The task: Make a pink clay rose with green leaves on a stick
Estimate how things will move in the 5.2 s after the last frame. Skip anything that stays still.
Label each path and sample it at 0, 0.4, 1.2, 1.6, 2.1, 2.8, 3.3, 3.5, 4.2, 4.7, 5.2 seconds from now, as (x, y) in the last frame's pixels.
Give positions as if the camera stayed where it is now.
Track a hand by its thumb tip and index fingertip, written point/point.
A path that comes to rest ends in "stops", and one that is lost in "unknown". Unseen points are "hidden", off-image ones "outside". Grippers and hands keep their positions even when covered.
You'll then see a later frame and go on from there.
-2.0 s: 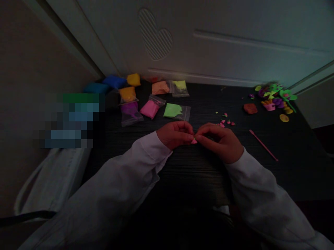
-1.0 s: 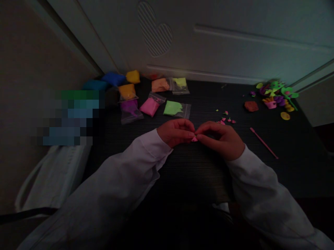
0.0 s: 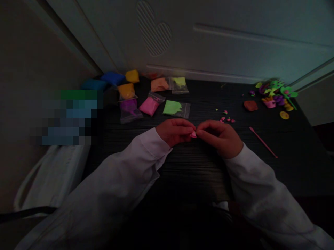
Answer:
small pink clay rose with green leaves: (194, 134) (198, 128) (195, 122) (196, 123) (195, 124) (196, 124) (195, 124) (196, 125) (198, 122) stops
left hand: (193, 131)/(194, 128) (195, 131)/(195, 126) stops
right hand: (199, 134)/(197, 133) (201, 128)/(199, 128) (197, 133)/(196, 119) (199, 128)/(198, 120) (201, 129)/(199, 121) (202, 129)/(201, 123) (197, 131)/(196, 122) (198, 130)/(197, 125) (200, 126)/(199, 123) stops

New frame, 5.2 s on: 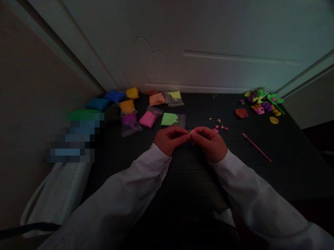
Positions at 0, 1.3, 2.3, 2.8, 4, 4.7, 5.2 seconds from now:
left hand: (191, 137)/(188, 134) (186, 137)/(187, 132) (186, 138)/(188, 133) (186, 135)/(188, 132) (188, 133)/(188, 133) (186, 131)/(187, 132) (188, 136)/(189, 133)

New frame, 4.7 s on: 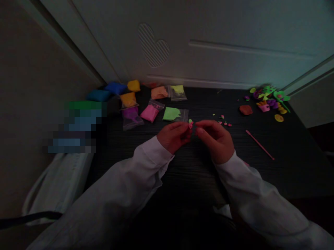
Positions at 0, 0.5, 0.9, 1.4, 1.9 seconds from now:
small pink clay rose with green leaves: (190, 124) (193, 129) (195, 134) stops
left hand: (189, 125)/(190, 127) (192, 131)/(192, 128) (191, 133)/(194, 130) stops
right hand: (199, 132)/(198, 124) (197, 136)/(196, 129) (198, 141)/(196, 133) stops

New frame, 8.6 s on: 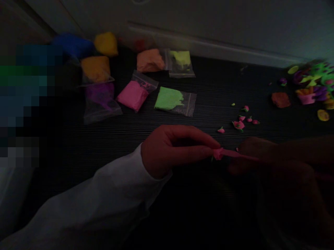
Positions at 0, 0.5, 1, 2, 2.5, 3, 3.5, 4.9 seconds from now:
small pink clay rose with green leaves: (218, 154) (217, 154) (204, 129) (204, 128) (206, 130) (206, 130) stops
left hand: (211, 154)/(220, 149) (212, 154)/(220, 149) (201, 131)/(203, 125) (199, 129)/(203, 125) (201, 130)/(204, 128) (202, 131)/(204, 127) (205, 135)/(207, 131) (202, 136)/(204, 130)

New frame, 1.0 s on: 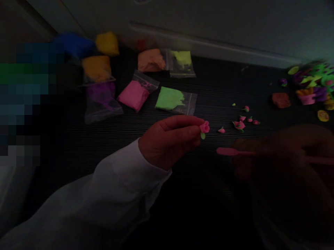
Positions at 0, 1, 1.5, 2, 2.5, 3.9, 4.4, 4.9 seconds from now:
thin pink sculpting tool: hidden (278, 154) (279, 159) (279, 158) (278, 152) (278, 160) (285, 144) (284, 144)
left hand: (202, 130)/(204, 125) (199, 129)/(204, 125) (201, 130)/(205, 127) (203, 131)/(205, 127) (205, 135)/(207, 131) (203, 136)/(205, 130) (201, 132)/(204, 126) (204, 137)/(207, 128)

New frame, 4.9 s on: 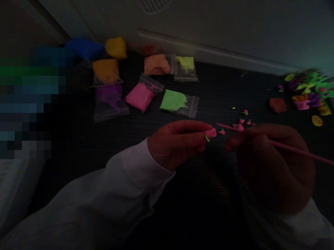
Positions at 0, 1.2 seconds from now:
small pink clay rose with green leaves: (211, 133) (215, 140)
thin pink sculpting tool: (278, 144) (276, 153)
left hand: (207, 137)/(210, 129) (214, 143)/(211, 138)
right hand: (258, 140)/(253, 133) (260, 149)/(255, 142)

